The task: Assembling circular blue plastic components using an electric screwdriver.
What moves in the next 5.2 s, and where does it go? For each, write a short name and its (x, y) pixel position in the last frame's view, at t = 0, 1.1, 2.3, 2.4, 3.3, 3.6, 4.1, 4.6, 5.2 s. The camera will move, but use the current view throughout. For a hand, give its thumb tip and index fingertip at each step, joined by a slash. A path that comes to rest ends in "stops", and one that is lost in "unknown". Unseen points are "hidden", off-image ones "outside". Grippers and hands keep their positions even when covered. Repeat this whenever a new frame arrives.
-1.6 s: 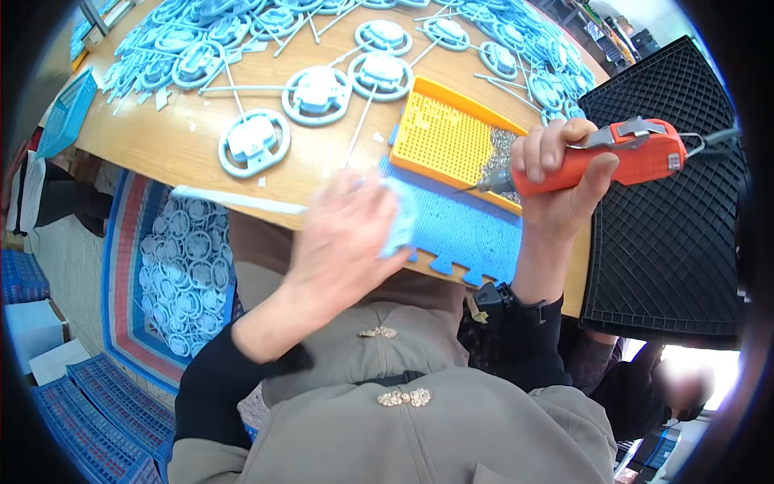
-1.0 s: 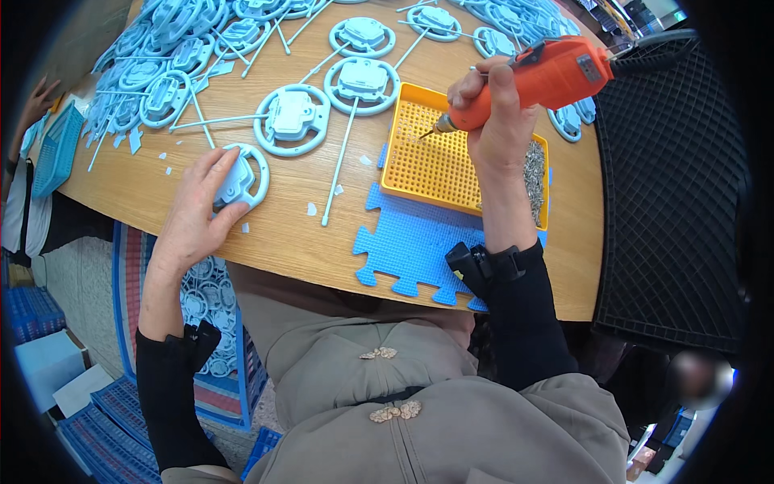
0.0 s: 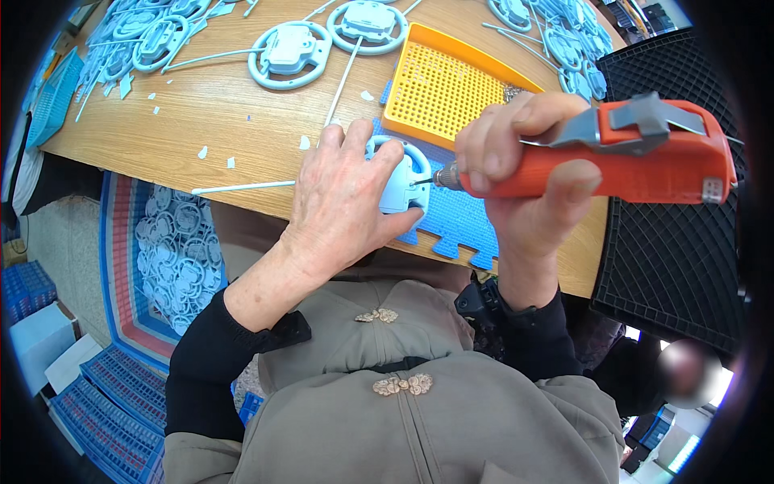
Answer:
orange electric screwdriver: (593, 157) (552, 27) (588, 154) (584, 157) (597, 49) (608, 66) (570, 32) (540, 16) (608, 45)
blue plastic wheel with rod: (397, 179) (241, 143) (241, 143) (241, 143) hidden hidden hidden hidden hidden
blue plastic wheel with rod: (290, 54) (290, 54) (391, 187) (392, 188) hidden hidden hidden hidden hidden
blue plastic wheel with rod: (368, 24) (368, 24) (368, 24) (368, 24) (368, 24) (374, 25) (275, 119) (231, 145) (394, 179)
blue plastic wheel with rod: outside outside outside outside outside outside (305, 23) (279, 49) (279, 49)
left hand: (401, 209)/(395, 152) (281, 88)/(273, 27) (388, 209)/(389, 149) (388, 211)/(388, 149) (217, 215)/(192, 155) (355, 61)/outside (224, 131)/(242, 102) (229, 188)/(231, 120) (401, 209)/(401, 142)
right hand: (604, 188)/(514, 113) (523, 7)/(503, 9) (590, 174)/(505, 107) (564, 173)/(497, 116) (587, 44)/(544, 29) (598, 56)/(560, 39) (539, 6)/(523, 6) outside (628, 28)/(563, 0)

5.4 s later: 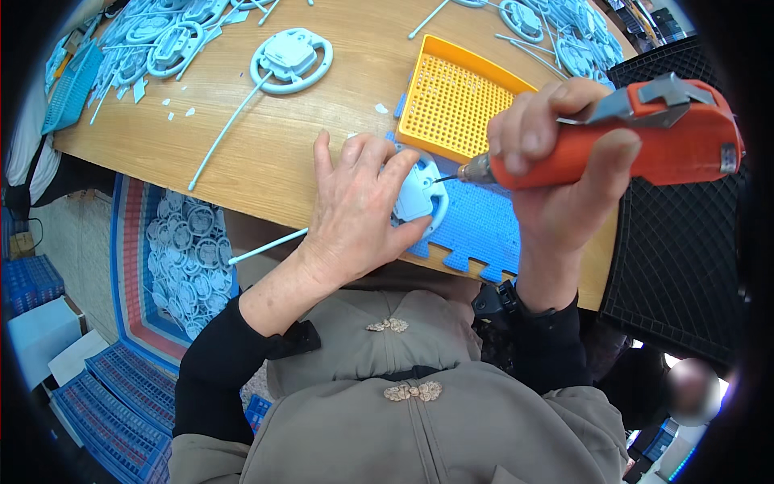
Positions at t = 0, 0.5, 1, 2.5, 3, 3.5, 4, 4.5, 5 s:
orange electric screwdriver: (611, 139) (594, 147) (569, 113) (604, 160) (593, 161) (616, 180) (579, 169) (625, 218) (627, 229)
blue plastic wheel with rod: (291, 59) (291, 59) (291, 59) (408, 197) (334, 223) (262, 251) hidden hidden hidden
left hand: (415, 219)/(416, 156) (413, 218)/(417, 160) (405, 221)/(405, 163) (411, 220)/(400, 160) unknown
right hand: (649, 157)/(558, 95) (592, 161)/(521, 111) (528, 132)/(480, 106) (615, 193)/(527, 118) (556, 180)/(498, 132) (639, 216)/(584, 154) (595, 185)/(551, 141) (645, 251)/(630, 175) (650, 266)/(636, 203)

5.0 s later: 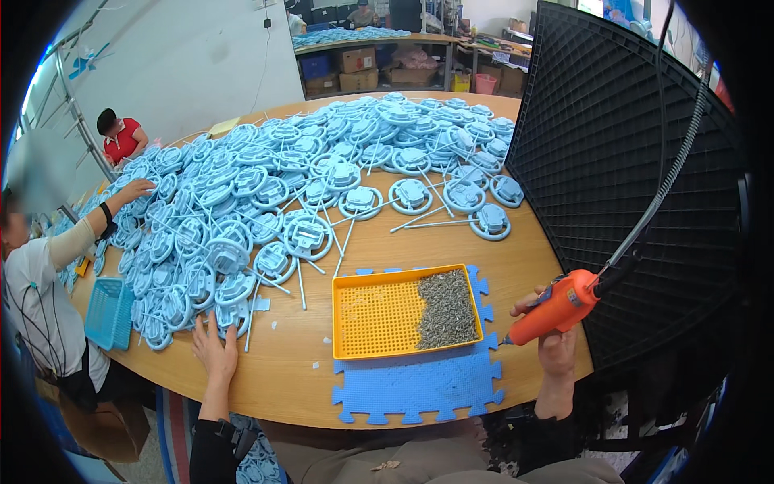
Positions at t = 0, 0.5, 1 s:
orange electric screwdriver: (554, 309) (530, 304) (530, 304)
right hand: (554, 343)/(538, 292) (398, 193)/(391, 165) (333, 209)/(318, 181)

